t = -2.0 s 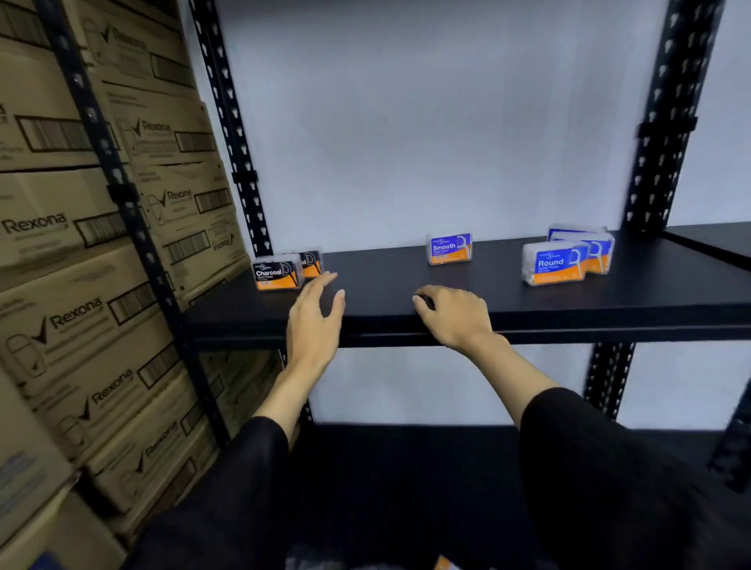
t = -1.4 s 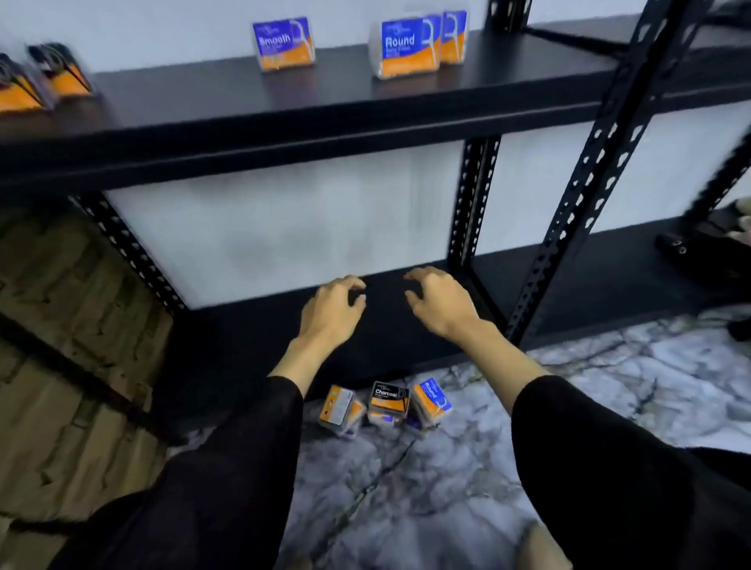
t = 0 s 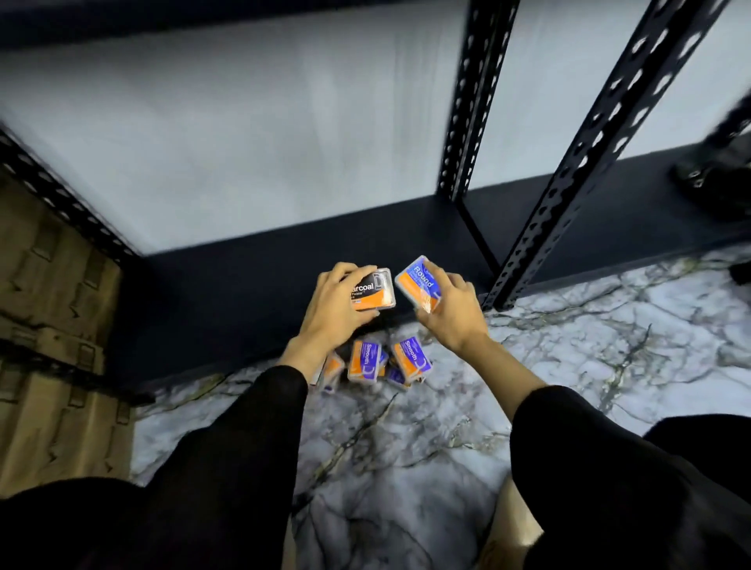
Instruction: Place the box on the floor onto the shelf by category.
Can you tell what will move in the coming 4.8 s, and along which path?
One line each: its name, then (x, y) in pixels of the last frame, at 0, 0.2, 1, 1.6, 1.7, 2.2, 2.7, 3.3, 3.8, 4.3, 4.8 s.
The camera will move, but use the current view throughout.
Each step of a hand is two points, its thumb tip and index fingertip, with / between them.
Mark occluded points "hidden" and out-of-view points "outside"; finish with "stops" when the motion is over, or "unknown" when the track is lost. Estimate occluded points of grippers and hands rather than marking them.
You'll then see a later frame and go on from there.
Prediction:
black and orange Charcoal floss box: (371, 289) (351, 226) outside outside outside outside outside outside outside outside outside
blue and orange Round floss box: (419, 283) (419, 221) outside outside outside outside outside stops
left hand: (376, 314)/(372, 266) (360, 256)/(347, 193) outside outside outside outside outside outside outside outside (292, 169)/(303, 164)
right hand: (419, 308)/(428, 258) (415, 251)/(427, 183) outside outside outside outside outside outside outside outside (366, 150)/(360, 132)

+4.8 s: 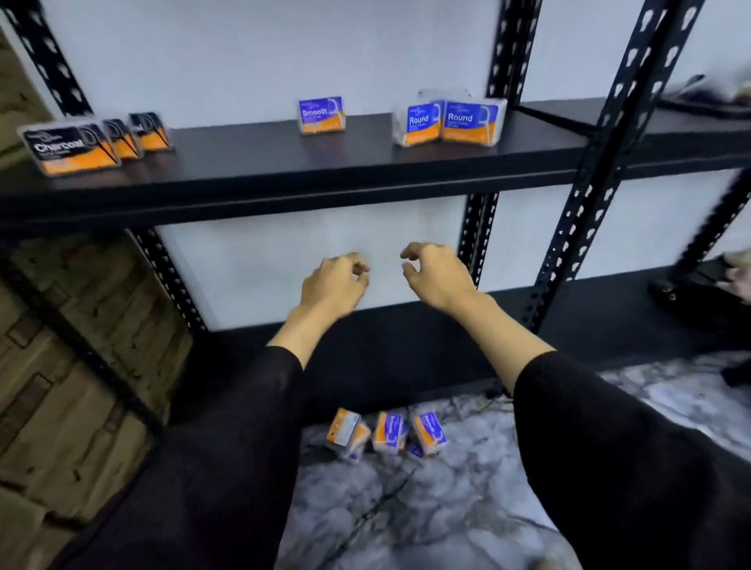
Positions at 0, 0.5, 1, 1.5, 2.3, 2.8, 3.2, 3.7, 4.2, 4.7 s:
purple and orange Smooth floss box: (390, 430) (390, 430) (394, 435) (400, 415) (333, 211) (255, 113) (239, 105) (234, 119) (244, 132) (245, 134)
purple and orange Smooth floss box: (429, 431) (429, 431) (425, 426) (433, 410) (383, 210) (331, 84) (318, 82) (308, 110) (315, 118) (315, 118)
left hand: (364, 270)/(368, 268) (389, 400)/(390, 394) (393, 460)/(399, 411) (406, 432)/(403, 388) (368, 229)/(314, 161) (289, 113)/(209, 40) (263, 91)/(202, 61) (257, 101)/(202, 86) (267, 113)/(211, 101) (246, 139)/(228, 103)
right hand: (407, 262)/(403, 252) (435, 403)/(433, 394) (417, 439)/(429, 420) (426, 425)/(438, 400) (374, 241)/(390, 191) (328, 120)/(336, 56) (319, 111)/(321, 56) (321, 128)/(302, 82) (324, 131)/(326, 107) (319, 138)/(320, 140)

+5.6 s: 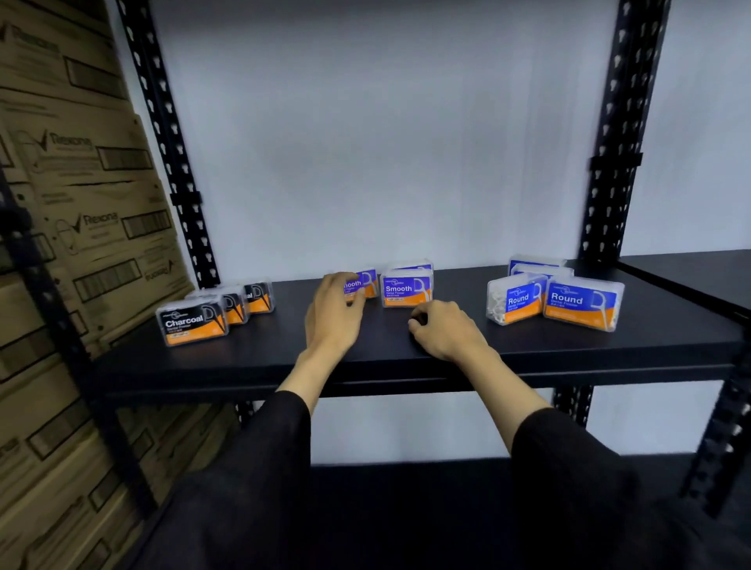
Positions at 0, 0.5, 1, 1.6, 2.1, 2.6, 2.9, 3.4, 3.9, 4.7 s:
Charcoal floss box with white and orange back label: outside outside outside outside outside outside (443, 540) (384, 404) (242, 327) (216, 330)
black and orange Charcoal floss box: outside outside outside outside outside outside (523, 549) (481, 390) (323, 287) (270, 302)
left hand: (359, 287)/(354, 273) (382, 383)/(386, 381) outside outside outside outside/(443, 559) (444, 559)/(435, 489) (397, 410)/(371, 346) (267, 343)/(240, 297) (240, 340)/(226, 314)
right hand: (411, 320)/(411, 316) (461, 366)/(448, 356) outside/(514, 567) outside outside outside/(519, 569) (524, 563)/(516, 495) (479, 407)/(473, 341) (335, 311)/(324, 259) (284, 310)/(269, 275)

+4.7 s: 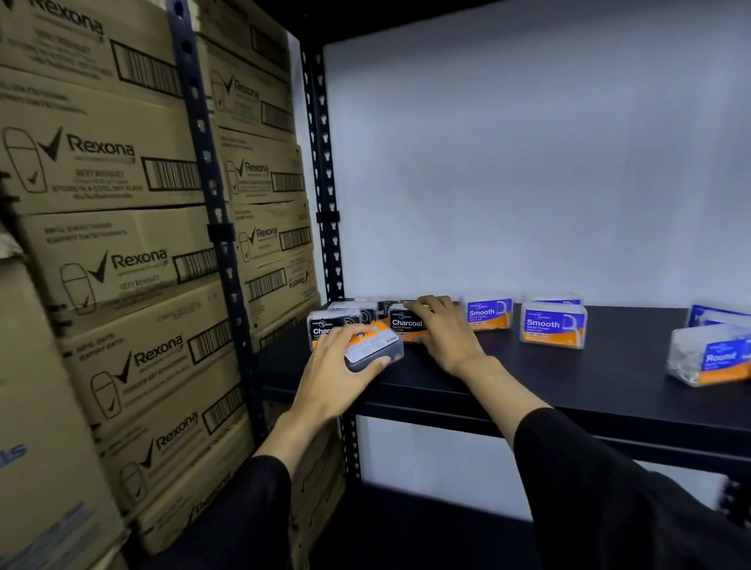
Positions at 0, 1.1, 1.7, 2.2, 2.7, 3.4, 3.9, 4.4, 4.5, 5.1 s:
Charcoal floss box with white and orange back label: (373, 346) (372, 343) (372, 343) (370, 335) (369, 325) (376, 345) (365, 339) (360, 334) stops
left hand: (385, 358)/(373, 330) (367, 344)/(368, 324) (369, 357)/(366, 323) (378, 315)/(376, 307) (383, 336)/(351, 302) (380, 344)/(384, 313) (383, 345)/(369, 318) (384, 347)/(370, 314) (387, 350)/(369, 307) (585, 521)/(587, 518)
right hand: (419, 332)/(407, 295) (447, 357)/(449, 366) (446, 355)/(449, 362) (447, 355)/(451, 363) (447, 358)/(448, 356) (446, 360)/(446, 353) (447, 359)/(447, 351) (449, 360)/(447, 353) (455, 362)/(452, 358) (680, 567)/(655, 540)

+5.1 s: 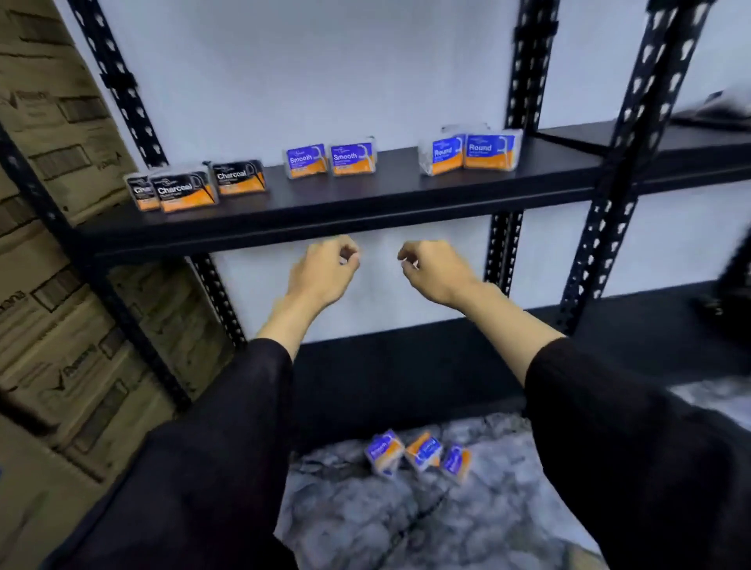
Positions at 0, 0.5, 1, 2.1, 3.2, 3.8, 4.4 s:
purple and orange Smooth floss box: (384, 450) (384, 450) (388, 443) (385, 268) (311, 165) stops
blue and orange Round floss box: (424, 450) (424, 450) (420, 447) (447, 270) (392, 151) (382, 163) (381, 151)
left hand: (356, 254)/(360, 255) (398, 399)/(400, 400) (396, 459)/(383, 436) (394, 289)/(375, 247) (315, 172)/(307, 145) (343, 176)/(341, 172) (341, 177)/(341, 172)
right hand: (406, 262)/(400, 258) (455, 408)/(452, 405) (411, 460)/(419, 431) (428, 292)/(444, 250) (371, 172)/(389, 122) (360, 173)/(390, 136) (371, 158)/(367, 139)

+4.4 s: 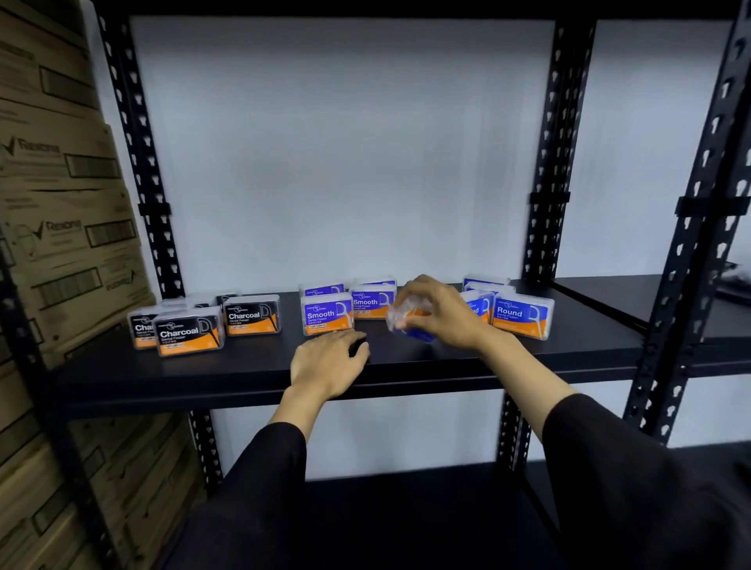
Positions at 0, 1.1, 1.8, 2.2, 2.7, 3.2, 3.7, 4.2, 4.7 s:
blue and orange Round floss box: (411, 317) (506, 314) (574, 313) (555, 303) (550, 298) (555, 306) (555, 306) hidden hidden
left hand: (364, 338)/(364, 327) (443, 333)/(435, 331) (441, 333)/(431, 326) (440, 332)/(432, 325) (447, 334)/(435, 327) (445, 373)/(443, 372) (414, 529)/(414, 530) outside outside
right hand: (399, 324)/(396, 304) (502, 315)/(507, 292) (577, 315)/(578, 294) (566, 300)/(563, 280) (567, 298)/(565, 279) (539, 346)/(528, 337) (459, 524)/(454, 511) outside outside

